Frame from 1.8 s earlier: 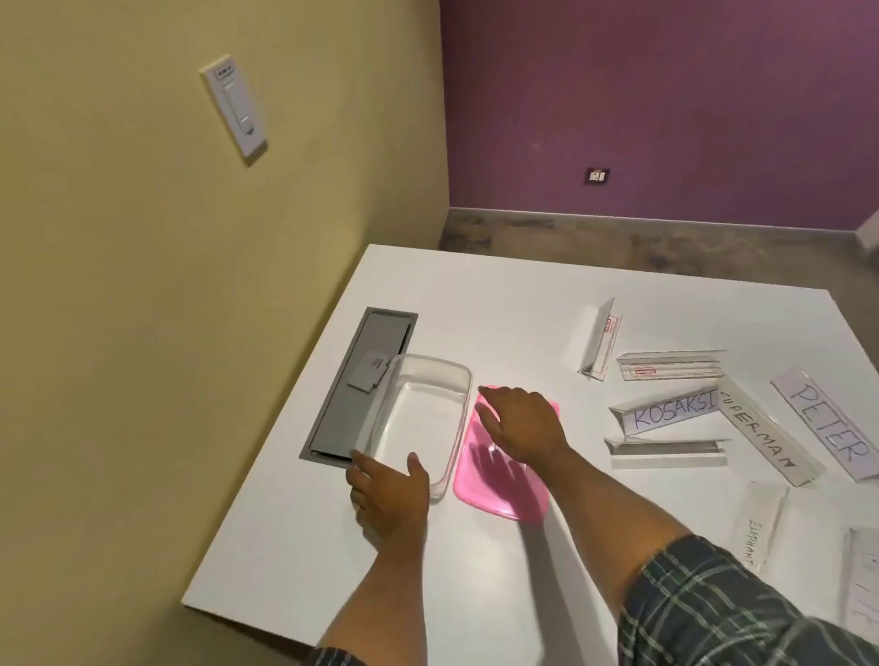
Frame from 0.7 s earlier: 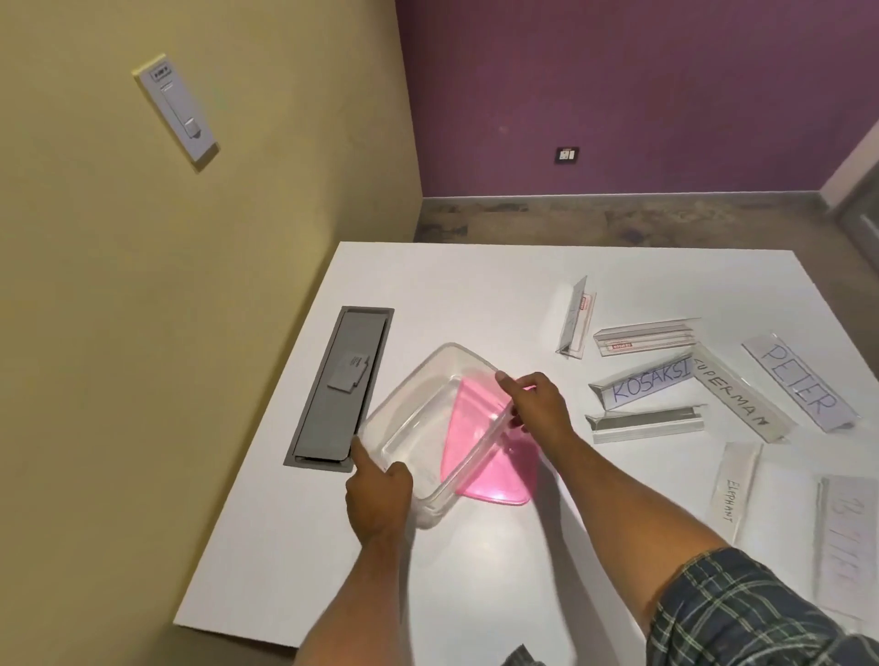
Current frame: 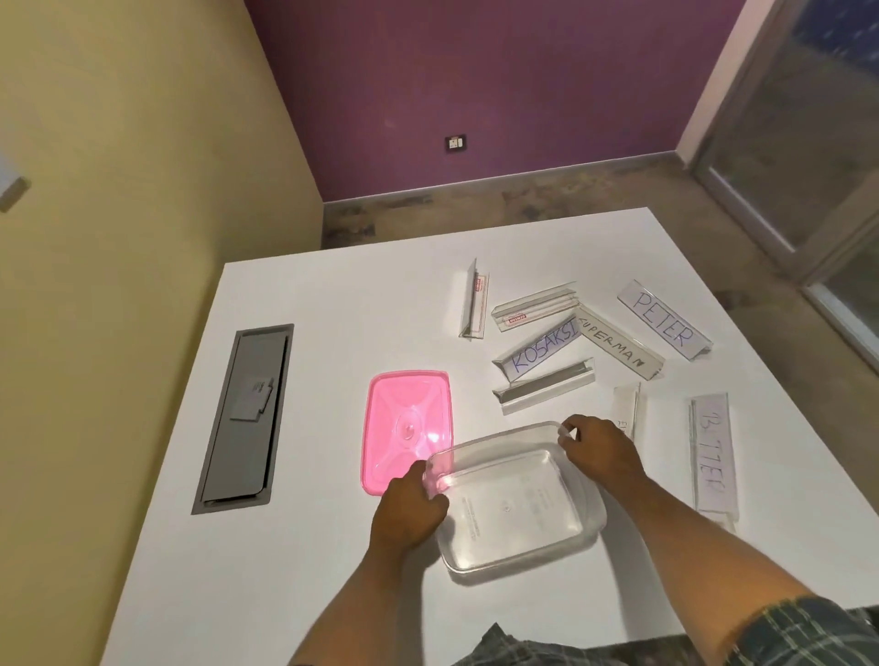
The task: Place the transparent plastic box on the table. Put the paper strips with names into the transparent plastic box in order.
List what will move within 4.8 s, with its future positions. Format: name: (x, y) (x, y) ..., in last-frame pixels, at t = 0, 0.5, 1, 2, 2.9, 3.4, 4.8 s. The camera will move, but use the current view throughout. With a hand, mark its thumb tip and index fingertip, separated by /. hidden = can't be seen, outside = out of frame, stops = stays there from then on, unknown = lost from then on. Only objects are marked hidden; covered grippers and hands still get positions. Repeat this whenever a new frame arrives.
transparent plastic box: (514, 500) (509, 500) (499, 471) (478, 462) stops
pink plastic lid: (407, 431) (407, 431) (370, 447) (355, 448) stops
name strip with short faint lettering: (545, 386) (545, 386) (545, 386) (545, 386) (545, 386) (547, 383) (487, 391)
left hand: (443, 493)/(443, 476) (400, 497)/(400, 499) (353, 505)/(355, 512) (405, 454)/(410, 452) (499, 375)/(487, 383) (526, 376)/(505, 378) (484, 425)/(453, 393)
right hand: (564, 437)/(564, 440) (561, 440)/(559, 441) (555, 418)/(553, 420) (537, 420)/(544, 439) (567, 375)/(567, 380) (573, 356)/(588, 353) (526, 378)/(536, 368)

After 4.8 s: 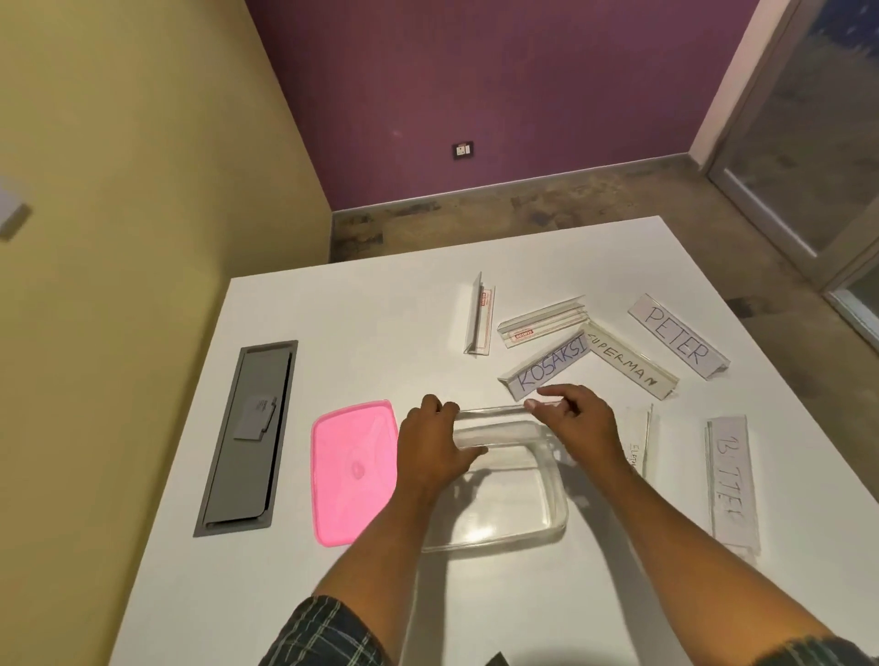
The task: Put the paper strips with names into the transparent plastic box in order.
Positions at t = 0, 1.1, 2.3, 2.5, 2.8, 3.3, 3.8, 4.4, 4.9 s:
name strip with short faint lettering: (490, 416) (493, 423) (489, 478) (488, 474) (484, 469) (496, 465) (485, 471) stops
left hand: (488, 451)/(456, 417) (487, 486)/(451, 421) (445, 482)/(450, 468) (448, 477)/(454, 465) (448, 480)/(452, 476) (477, 474)/(477, 467) (606, 498)/(605, 493) (628, 499)/(612, 469) (601, 453)/(646, 408)
right hand: (531, 403)/(541, 393) (463, 440)/(469, 444) (536, 476)/(528, 459) (532, 479)/(519, 449) (535, 485)/(520, 479) (537, 452)/(532, 448) (615, 489)/(655, 493) (639, 523)/(643, 502) (633, 480)/(649, 453)

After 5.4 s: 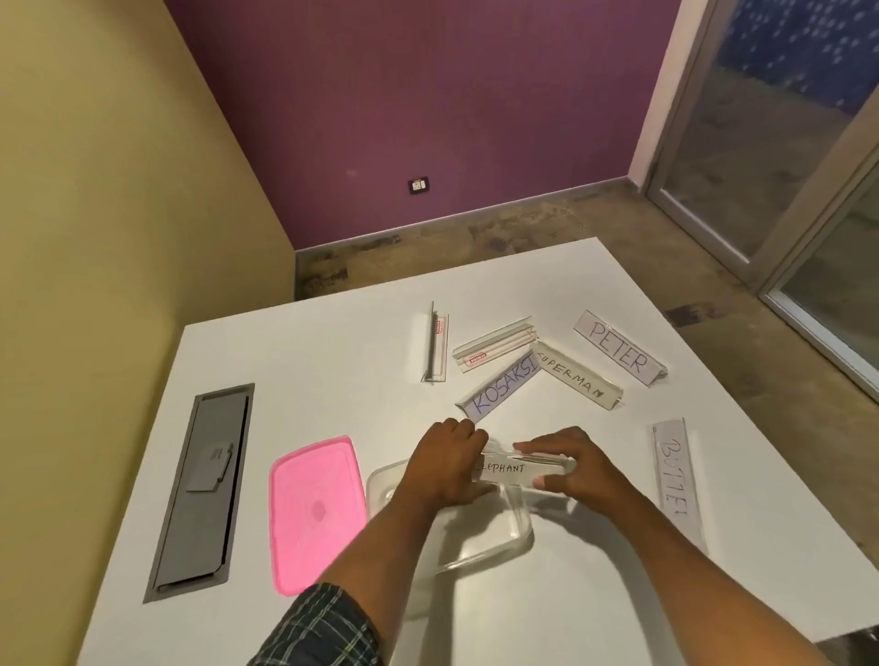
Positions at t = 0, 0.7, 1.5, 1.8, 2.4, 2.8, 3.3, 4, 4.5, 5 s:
ELEPHANT name strip: (508, 468) (436, 499) (444, 497) (444, 494) (445, 494) (453, 489) (439, 493) stops
BUTTER name strip: (677, 483) (677, 483) (677, 483) (677, 483) (677, 483) (677, 483) (678, 480) (659, 478) (654, 442) (544, 442)
left hand: (495, 490)/(475, 450) (420, 507)/(413, 486) (420, 502)/(422, 499) (420, 511)/(418, 508) (422, 502)/(422, 497) (434, 490)/(434, 484) (560, 466)/(554, 470) (596, 501)/(600, 482) (603, 469)/(584, 439) (506, 401)/(503, 417)
right hand: (537, 492)/(522, 447) (477, 485)/(451, 467) (504, 506)/(483, 489) (504, 509)/(487, 495) (501, 510)/(485, 494) (487, 478)/(476, 469) (637, 474)/(656, 451) (660, 521)/(685, 499) (655, 465)/(666, 452) (570, 462)/(556, 467)

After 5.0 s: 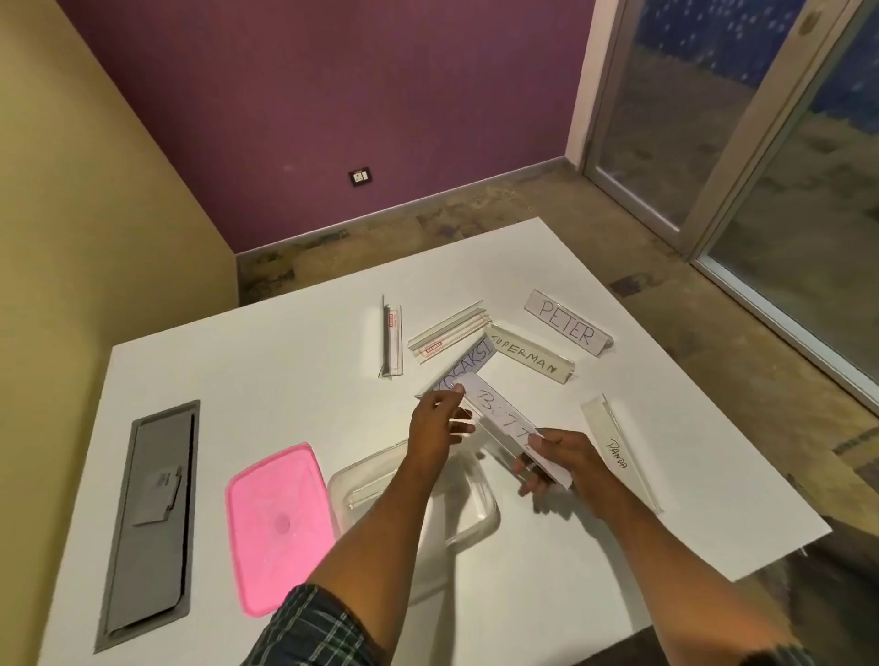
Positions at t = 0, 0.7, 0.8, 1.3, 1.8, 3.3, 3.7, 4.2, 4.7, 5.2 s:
BUTTER name strip: (503, 423) (428, 504) (420, 522) (423, 529) (423, 531) (434, 534) (434, 534) (434, 534) hidden hidden
KOSAKSI name strip: (460, 369) (460, 369) (460, 369) (460, 369) (460, 369) (486, 392) (464, 397) (411, 460) (409, 526) (418, 533)
left hand: (461, 388)/(461, 404) (416, 524)/(400, 510) (417, 546)/(397, 516) (399, 539)/(393, 530) (415, 530)/(401, 519) (466, 421)/(453, 404) (452, 416)/(449, 385) (409, 483)/(395, 444) (397, 553)/(383, 531) (392, 534)/(387, 535)
right hand: (529, 440)/(516, 446) (451, 521)/(431, 481) (440, 524)/(422, 487) (452, 517)/(439, 500) (441, 511)/(445, 503) (489, 402)/(478, 389) (469, 405)/(464, 376) (427, 469)/(407, 432) (439, 531)/(423, 499) (447, 513)/(436, 503)

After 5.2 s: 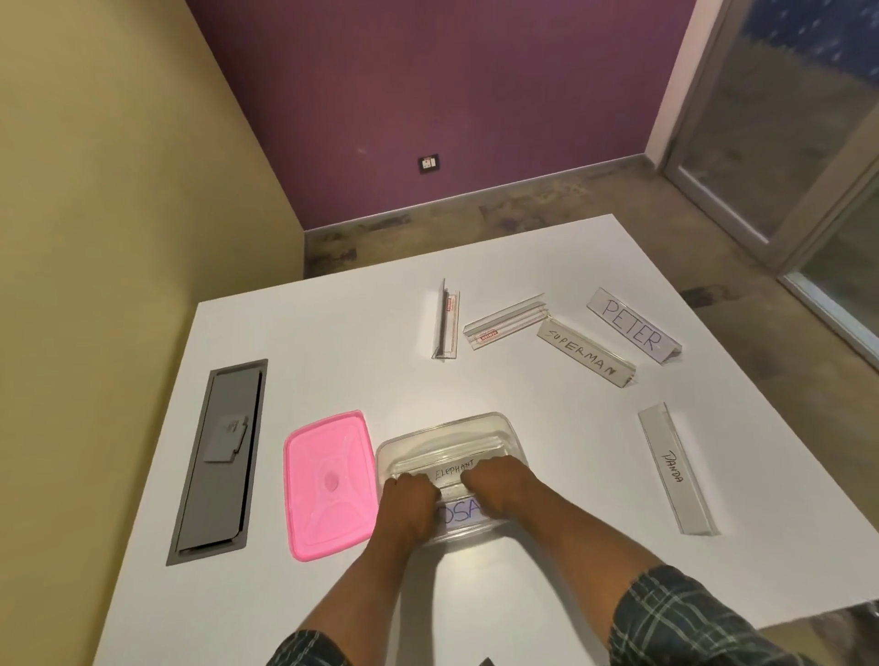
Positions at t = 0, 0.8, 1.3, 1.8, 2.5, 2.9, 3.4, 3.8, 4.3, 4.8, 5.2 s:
PANDA name strip: (676, 468) (676, 468) (676, 468) (659, 462) (617, 437) (531, 428) (455, 464) (456, 473) (452, 472) (458, 465) hidden
left hand: (435, 507)/(429, 507) (490, 457)/(485, 451) (592, 466)/(605, 415) (614, 488)/(644, 431) (590, 449)/(608, 428) (516, 444)/(507, 411) (442, 479)/(429, 451) (435, 479)/(431, 461) (421, 467)/(422, 473) (445, 445)/(442, 452) (510, 382)/(503, 391)
right hand: (489, 496)/(479, 485) (520, 438)/(529, 447) (627, 476)/(652, 436) (659, 486)/(686, 482) (621, 466)/(636, 429) (540, 442)/(550, 413) (490, 460)/(468, 443) (508, 484)/(480, 455) (507, 489)/(484, 461) (498, 469)/(477, 435) (563, 389)/(559, 376)

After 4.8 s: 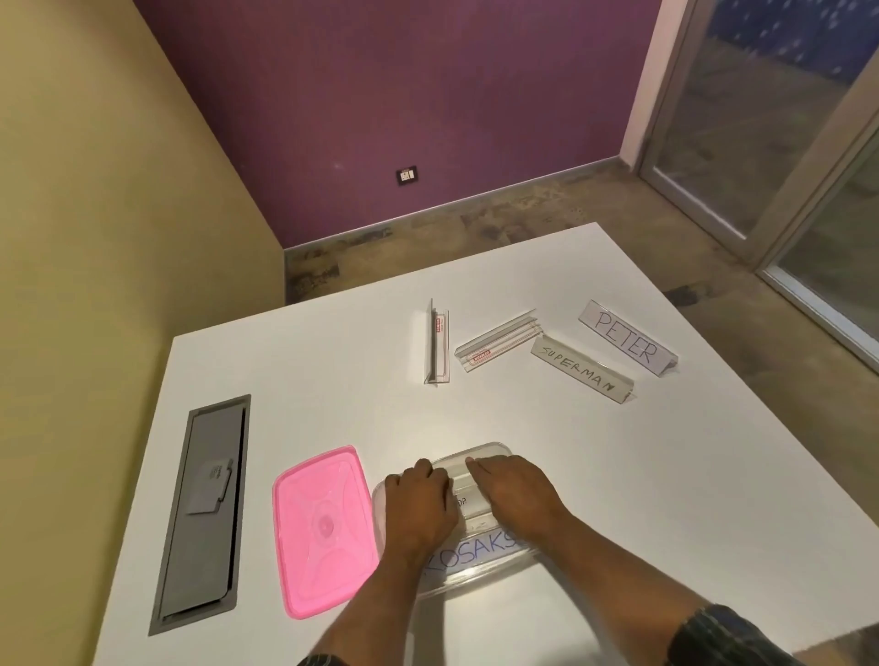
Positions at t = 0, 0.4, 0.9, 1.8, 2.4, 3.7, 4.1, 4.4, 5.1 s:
SUPERMAN name strip: (582, 368) (582, 368) (582, 368) (575, 374) (552, 412) (468, 547) (464, 553) (463, 553) (471, 555)
left hand: (445, 482)/(443, 489) (510, 412)/(502, 420) (568, 406)/(568, 359) (549, 382)/(564, 353) (525, 412)/(522, 393) (455, 567)/(448, 543) (443, 553)/(434, 533) (436, 551)/(433, 538) (484, 464)/(472, 468)
right hand: (502, 503)/(478, 468) (564, 414)/(560, 400) (601, 403)/(619, 365) (608, 402)/(617, 392) (595, 432)/(590, 424) (490, 555)/(469, 524) (488, 533)/(482, 525) (495, 537)/(490, 520) (512, 489)/(519, 488)

